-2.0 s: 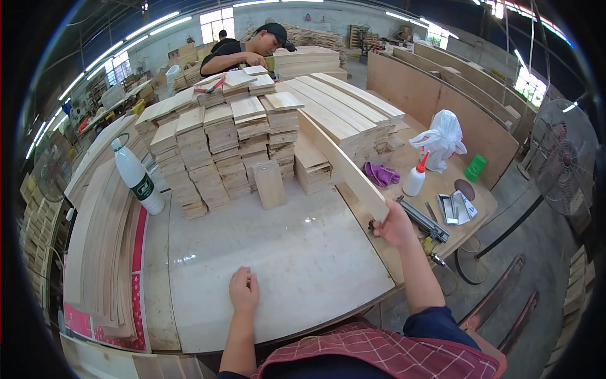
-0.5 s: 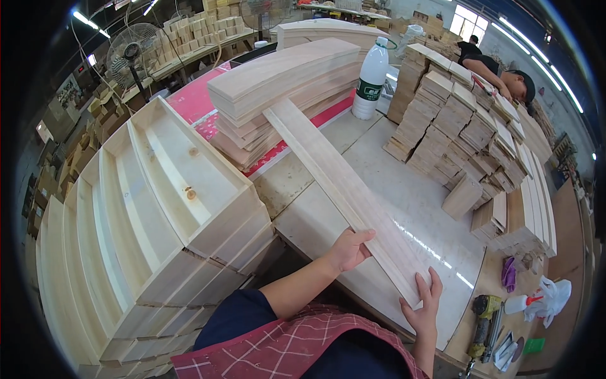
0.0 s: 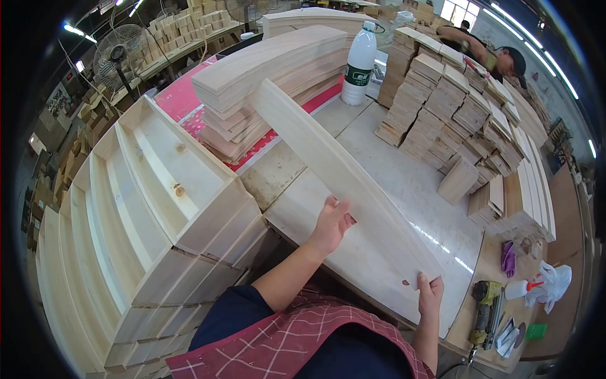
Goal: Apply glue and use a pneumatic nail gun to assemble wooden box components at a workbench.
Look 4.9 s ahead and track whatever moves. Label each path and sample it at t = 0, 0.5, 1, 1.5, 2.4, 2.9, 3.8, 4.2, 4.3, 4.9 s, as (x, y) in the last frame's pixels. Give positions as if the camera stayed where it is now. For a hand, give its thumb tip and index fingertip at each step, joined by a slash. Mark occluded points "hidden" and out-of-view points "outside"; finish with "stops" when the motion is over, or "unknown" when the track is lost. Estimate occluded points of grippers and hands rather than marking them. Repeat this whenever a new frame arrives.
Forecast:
long wooden board: (350, 180) (340, 190) (338, 192) (339, 191) (349, 193) (381, 207) (389, 214) (392, 215) stops
short wooden end piece: (458, 181) (458, 181) (461, 177) (454, 188) (449, 274) (417, 276) (432, 274) (431, 273) (436, 275) (432, 273)
left hand: (350, 202)/(351, 194) (340, 198)/(335, 190) (324, 203)/(327, 221) (326, 204)/(327, 224) (393, 269)/(415, 242) (411, 284)/(441, 252) (407, 278)/(436, 250) stops
right hand: (417, 276)/(418, 267) (406, 258)/(418, 253) (446, 180)/(470, 185) (449, 186)/(465, 189) (442, 279)/(446, 266) (418, 268)/(409, 249) (401, 286)/(429, 251) (398, 284)/(431, 252) unknown

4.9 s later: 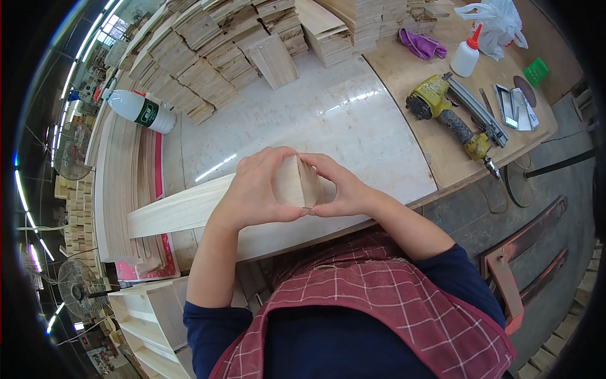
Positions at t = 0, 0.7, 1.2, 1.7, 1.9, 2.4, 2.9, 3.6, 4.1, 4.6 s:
long wooden board: (208, 203) (208, 203) (207, 203) (207, 201) (207, 202) (209, 203) (209, 198) (210, 194) (209, 196) (211, 185)
short wooden end piece: (310, 182) (310, 182) (310, 183) (310, 183) (310, 183) (310, 196) (309, 208) (312, 205) (313, 207) (315, 194)
yellow-green pneumatic nail gun: (454, 113) (454, 113) (454, 113) (454, 113) (454, 113) (451, 106) (431, 96) (324, 107) (326, 166) (344, 151)
left hand: (298, 208)/(293, 156) (298, 211)/(292, 157) (297, 210)/(293, 157) (296, 209)/(292, 158) (297, 210)/(292, 157) (301, 204)/(294, 153) (312, 197)/(302, 153) (316, 196)/(305, 154) (317, 199)/(305, 153) (320, 188)/(311, 142)

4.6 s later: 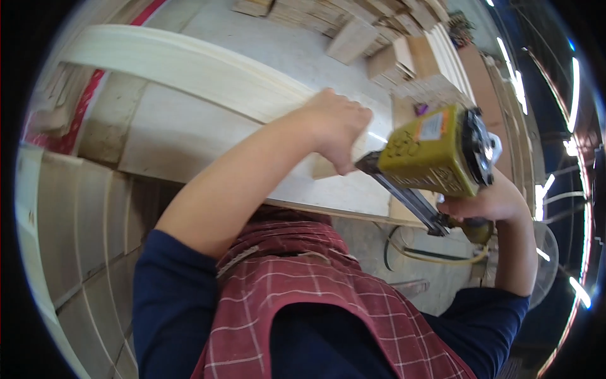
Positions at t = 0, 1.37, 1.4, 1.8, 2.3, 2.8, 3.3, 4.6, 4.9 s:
long wooden board: (216, 76) (233, 81) (244, 81) (256, 87) (459, 18) (291, 67) (242, 106) (345, 80) (345, 80)
small rectangular wooden piece: hidden hidden hidden hidden hidden hidden hidden (371, 78) (368, 99)
yellow-green pneumatic nail gun: (434, 166) (416, 170) (416, 172) (419, 176) stops
left hand: (340, 167)/(354, 127) (339, 180)/(366, 126) (338, 179)/(365, 124) (259, 128)/(256, 93) (499, 14)/outside (183, 3)/outside (146, 87)/(146, 82) (318, 58)/(313, 36) (333, 55)/(319, 40)
right hand: (445, 214)/(440, 183) (399, 175)/(417, 169) (398, 176)/(416, 169) (380, 191)/(394, 183) (371, 192)/(382, 184) (372, 187)/(380, 179) (353, 103)/(363, 94) (354, 73)/(387, 76) (350, 100)/(384, 92)

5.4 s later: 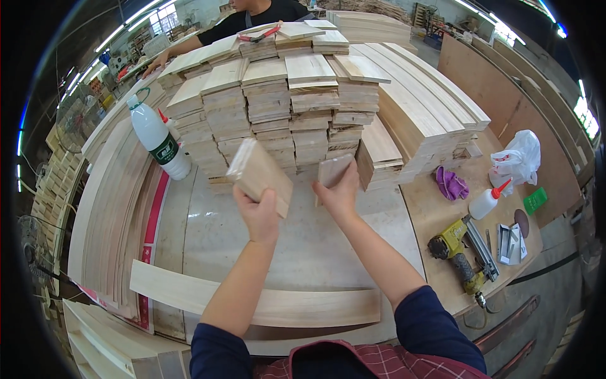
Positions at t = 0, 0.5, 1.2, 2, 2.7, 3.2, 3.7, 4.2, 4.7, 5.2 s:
long wooden board: (265, 306) (265, 306) (265, 306) (265, 306) (265, 316) (283, 316) (312, 361) (315, 353) (320, 348) (323, 344)
short wooden end piece: (260, 176) (247, 204) (309, 197) (320, 166) (400, 267) (439, 308) (380, 308) (371, 313) (387, 326) (389, 326)
small rectangular wooden piece: (333, 172) (314, 160) (316, 172) stops
left hand: (269, 189)/(251, 176) (255, 212)/(239, 203) (307, 225)/(298, 206) (327, 319)/(327, 309) (363, 314)/(363, 286) (367, 315)/(366, 274) (369, 348)/(379, 299) (367, 342)/(377, 298) (365, 339)/(377, 297) (362, 339)/(376, 297)
right hand: (314, 183)/(354, 158) (304, 174)/(343, 154) (314, 200)/(317, 182) (302, 178)/(344, 159) (431, 270)/(393, 223) (463, 318)/(439, 267) (384, 298)/(370, 285) (365, 301)/(351, 284) (366, 342)/(375, 294) (363, 340)/(377, 294)

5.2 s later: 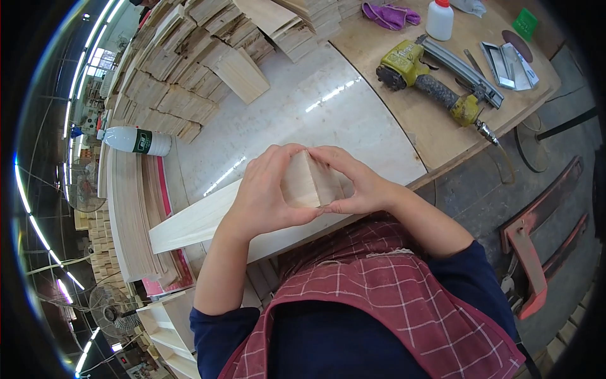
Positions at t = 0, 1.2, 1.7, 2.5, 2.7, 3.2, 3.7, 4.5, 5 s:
short wooden end piece: (324, 179) (324, 180) (319, 163) (325, 204) (324, 205) (326, 204) (326, 204) (327, 203) hidden
yellow-green pneumatic nail gun: (437, 80) (437, 80) (426, 70) (353, 71) (270, 134) (237, 169) (218, 182) (208, 264) (314, 126)
left hand: (314, 206)/(303, 151) (315, 209)/(303, 153) (319, 205)/(304, 149) (328, 192)/(314, 143) (328, 191)/(311, 151) (328, 191)/(311, 150) (327, 191)/(310, 149) (329, 189)/(310, 149) (336, 197)/(314, 136)
right hand: (328, 209)/(311, 149) (329, 211)/(315, 149) (425, 97)/(436, 53) (397, 91)/(399, 73) (352, 158)/(348, 125) (336, 165)/(339, 140) (339, 157)/(342, 131) (360, 242)/(355, 201) (418, 114)/(419, 79)

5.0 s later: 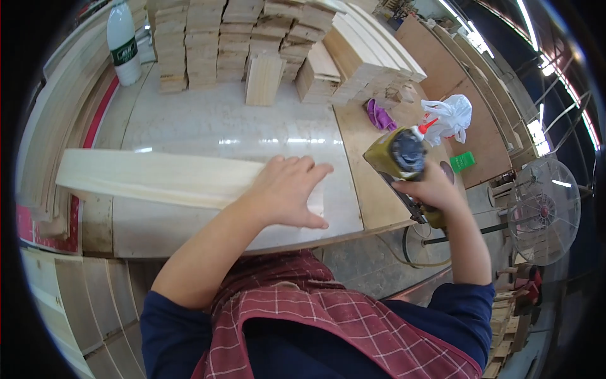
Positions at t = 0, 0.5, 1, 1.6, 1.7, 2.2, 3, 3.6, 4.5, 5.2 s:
long wooden board: (189, 180) (187, 179) (187, 174) (157, 178) (154, 180) (208, 173) (205, 199) (197, 195) stops
short wooden end piece: hidden hidden hidden (69, 194) (68, 199) (72, 146) (111, 196) (134, 199) (137, 199) (131, 191)
short wooden end piece: hidden hidden hidden hidden (302, 220) (338, 140) (345, 186) hidden hidden hidden
yellow-green pneumatic nail gun: (402, 166) (398, 157) (391, 171) stops
white glue bottle with red nozzle: (419, 132) (419, 132) (420, 132) (431, 130) (439, 127) (452, 161) (304, 134) (48, 181) (33, 203) (50, 159)
left hand: (319, 219)/(327, 167) (311, 224)/(328, 171) (310, 219)/(324, 160) (322, 216)/(332, 157) (317, 212)/(324, 156) (214, 190)/(219, 174) (263, 207)/(250, 179) (268, 203)/(256, 178) stops
right hand: (397, 188)/(400, 170) (364, 169)/(381, 158) (400, 136)/(415, 131) (427, 128)/(424, 129) (440, 131)/(435, 129) (460, 185)/(461, 159) (355, 136)/(336, 94) (86, 165)/(95, 102) (81, 184)/(69, 119) (89, 147)/(91, 87)

